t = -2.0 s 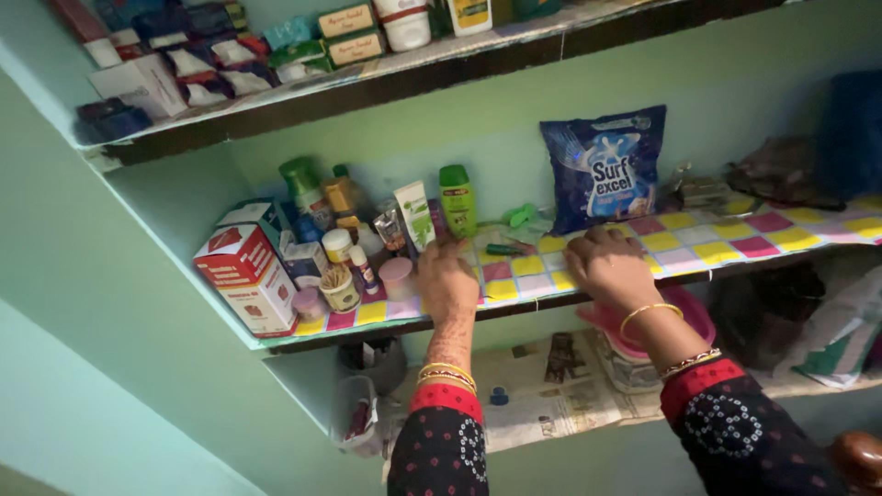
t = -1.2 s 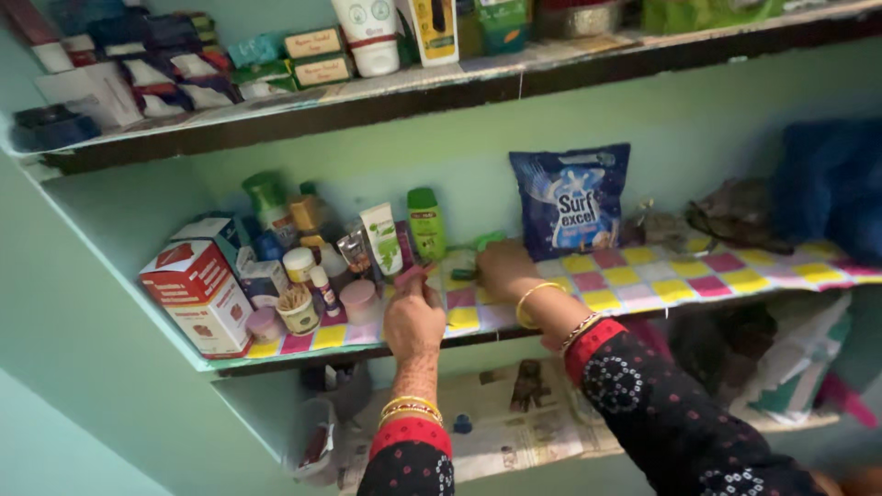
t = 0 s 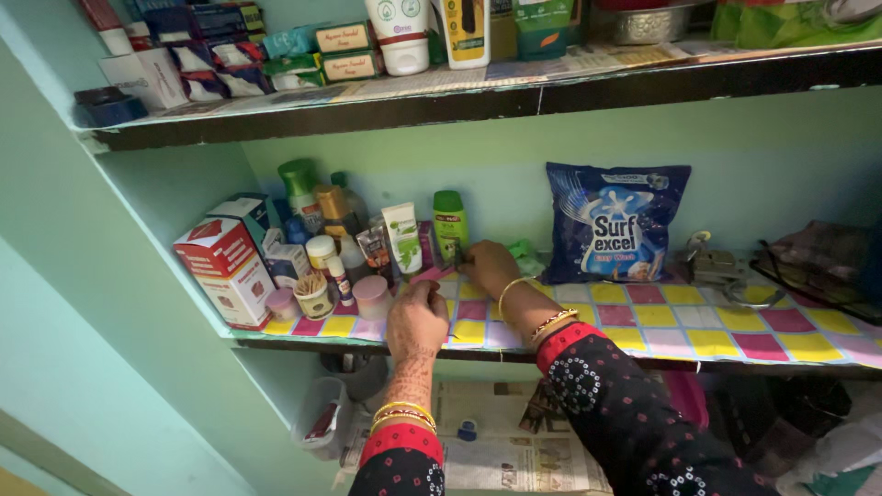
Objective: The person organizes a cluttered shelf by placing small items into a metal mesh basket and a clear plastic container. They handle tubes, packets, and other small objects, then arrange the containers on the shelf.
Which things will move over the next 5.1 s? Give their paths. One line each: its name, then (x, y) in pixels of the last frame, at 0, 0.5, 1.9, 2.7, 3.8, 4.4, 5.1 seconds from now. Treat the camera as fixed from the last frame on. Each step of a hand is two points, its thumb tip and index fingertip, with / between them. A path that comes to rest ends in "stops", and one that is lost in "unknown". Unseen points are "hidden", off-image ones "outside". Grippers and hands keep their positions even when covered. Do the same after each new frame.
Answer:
long pink plastic ruler: hidden hidden (612, 399) (685, 338) (614, 321) (507, 422) (382, 417)
left hand: (435, 291)/(434, 285) (436, 292)/(435, 287) (437, 296)/(436, 290) (435, 295)/(434, 288) (439, 295)/(437, 285) (463, 462)/(466, 436) (390, 444)/(369, 432)
right hand: (459, 270)/(468, 265) (459, 268)/(469, 265) (661, 463)/(655, 431) (769, 344)/(752, 323) (681, 350)/(667, 324) (578, 383)/(556, 354) (589, 316)/(588, 287)

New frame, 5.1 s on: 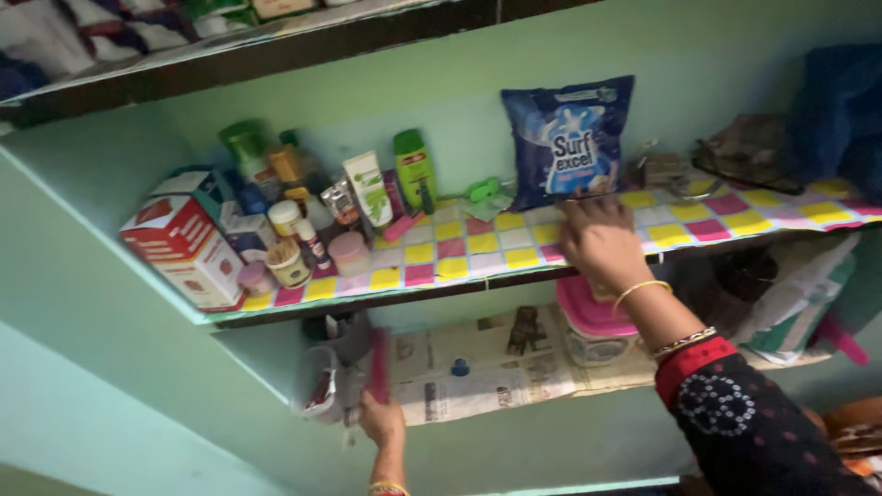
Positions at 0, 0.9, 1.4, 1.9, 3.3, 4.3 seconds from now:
small tan box: (615, 287) (615, 287) (613, 289) (743, 198) (749, 206) (749, 206)
pink container lid: (595, 307) (595, 307) (595, 307) (595, 307) (628, 321) (623, 322)
clear plastic container: (599, 343) (599, 343) (599, 343) (599, 343) (615, 370) (608, 360)
left hand: (390, 388)/(368, 382) (583, 256)/(532, 211) (532, 206)/(489, 212) (527, 226)/(502, 217) (529, 229)/(515, 218) (578, 350)/(571, 340)
right hand: (564, 228)/(561, 202) (602, 323)/(601, 307) (602, 300)/(610, 290) (729, 210)/(765, 180) (636, 369)/(656, 340) (619, 356)/(617, 344)

